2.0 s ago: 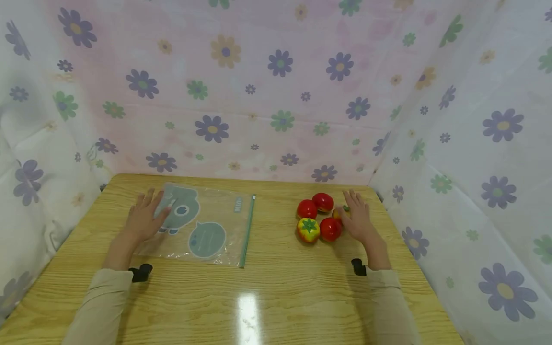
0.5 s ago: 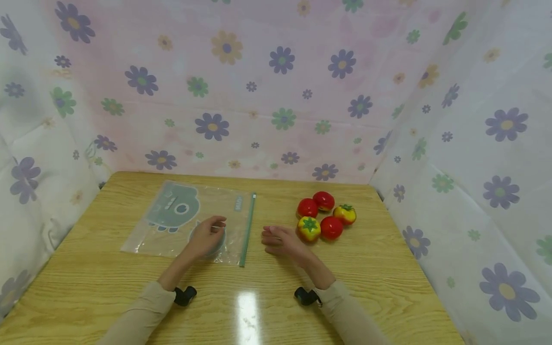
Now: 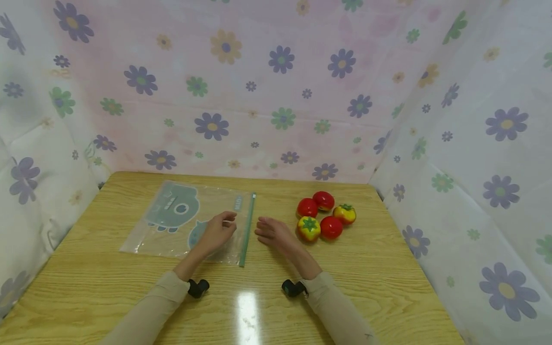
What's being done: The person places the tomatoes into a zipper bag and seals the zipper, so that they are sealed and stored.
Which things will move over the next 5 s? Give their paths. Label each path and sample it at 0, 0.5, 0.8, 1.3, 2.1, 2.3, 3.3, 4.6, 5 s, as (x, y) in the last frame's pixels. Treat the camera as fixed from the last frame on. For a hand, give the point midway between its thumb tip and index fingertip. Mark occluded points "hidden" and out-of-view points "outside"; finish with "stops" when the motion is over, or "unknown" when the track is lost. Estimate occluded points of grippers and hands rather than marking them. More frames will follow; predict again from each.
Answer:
clear zipper bag with blue cartoon print: (193, 223) (193, 223) (193, 224) (192, 226) (193, 228) (193, 228) (194, 231) (198, 235) (199, 234)
right hand: (266, 219) (265, 212) (264, 211) (258, 217) (250, 229) (250, 229) (248, 226) (249, 221) (250, 220)

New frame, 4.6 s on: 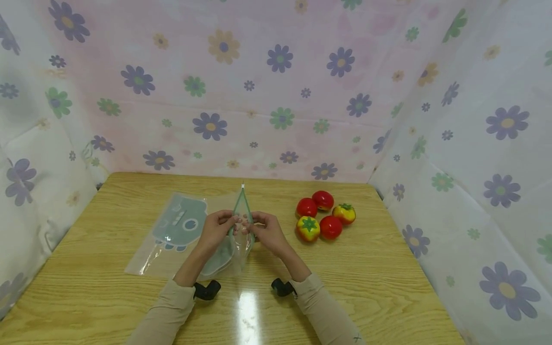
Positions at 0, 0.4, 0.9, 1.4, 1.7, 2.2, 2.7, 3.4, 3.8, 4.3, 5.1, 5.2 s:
clear zipper bag with blue cartoon print: (197, 236) (197, 235) (198, 235) (199, 236) (200, 235) (206, 232) (211, 230) stops
left hand: (243, 217) (241, 215) (244, 215) (244, 214) (242, 213) (227, 208) (212, 205) (208, 208) (213, 209) (226, 212) (245, 214) (245, 214)
right hand: (248, 221) (249, 220) (249, 222) (250, 221) (252, 221) (259, 219) (265, 216) (267, 216) (267, 217) (264, 218) (266, 216) (269, 214)

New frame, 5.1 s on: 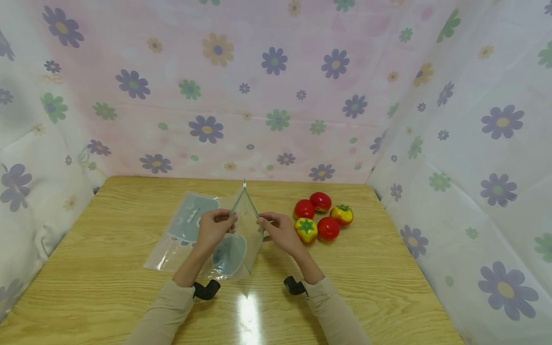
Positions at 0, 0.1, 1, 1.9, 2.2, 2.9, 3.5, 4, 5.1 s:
yellow-red tomato with green stem: (306, 230) (306, 230) (306, 230) (302, 230) (299, 229) (297, 228) (296, 229) (293, 229) (272, 221)
right hand: (263, 218) (266, 216) (298, 209) (309, 226) (305, 229) (303, 228) (302, 229) (298, 229) (280, 224)

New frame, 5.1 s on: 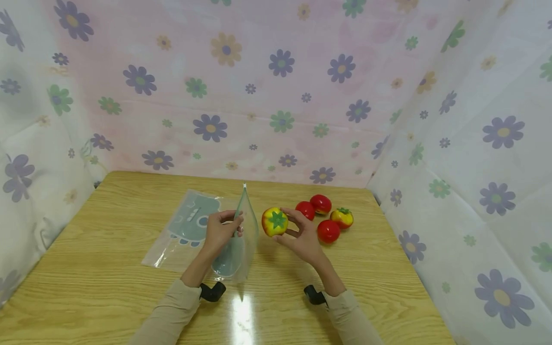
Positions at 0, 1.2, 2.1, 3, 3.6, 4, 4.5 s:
yellow-red tomato with green stem: (274, 221) (263, 231) (263, 236) (253, 232) stops
right hand: (282, 224) (269, 233) (265, 239) (257, 235) stops

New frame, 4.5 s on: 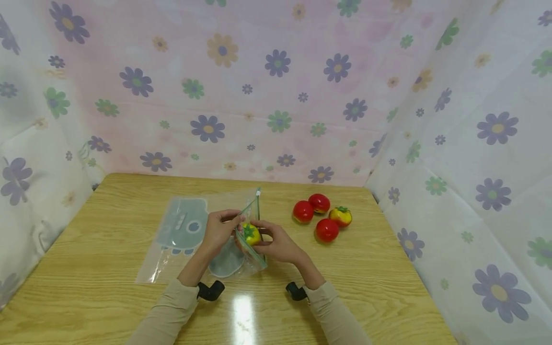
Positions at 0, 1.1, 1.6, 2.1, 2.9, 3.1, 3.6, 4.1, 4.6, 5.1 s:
yellow-red tomato with green stem: (249, 235) (242, 237) (233, 249) stops
right hand: (255, 235) (250, 234) (250, 233) (255, 232) (277, 221) (283, 219) (295, 215) (304, 212) (308, 210) (310, 208)

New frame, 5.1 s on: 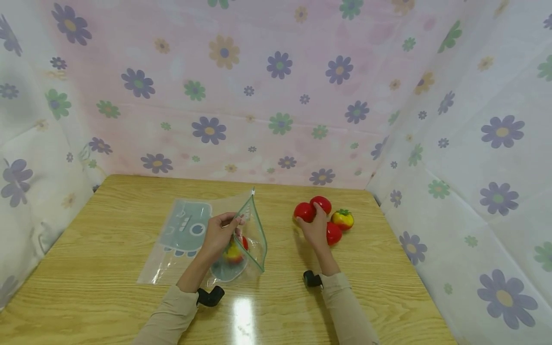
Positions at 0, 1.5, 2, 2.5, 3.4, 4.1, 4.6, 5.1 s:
red tomato: (304, 214) (297, 211) (296, 211) (295, 211) (294, 211) (290, 211) (282, 211) (276, 218)
right hand: (311, 211) (304, 208) (301, 208) (301, 208) (301, 208) (296, 209) (289, 211) (282, 217)

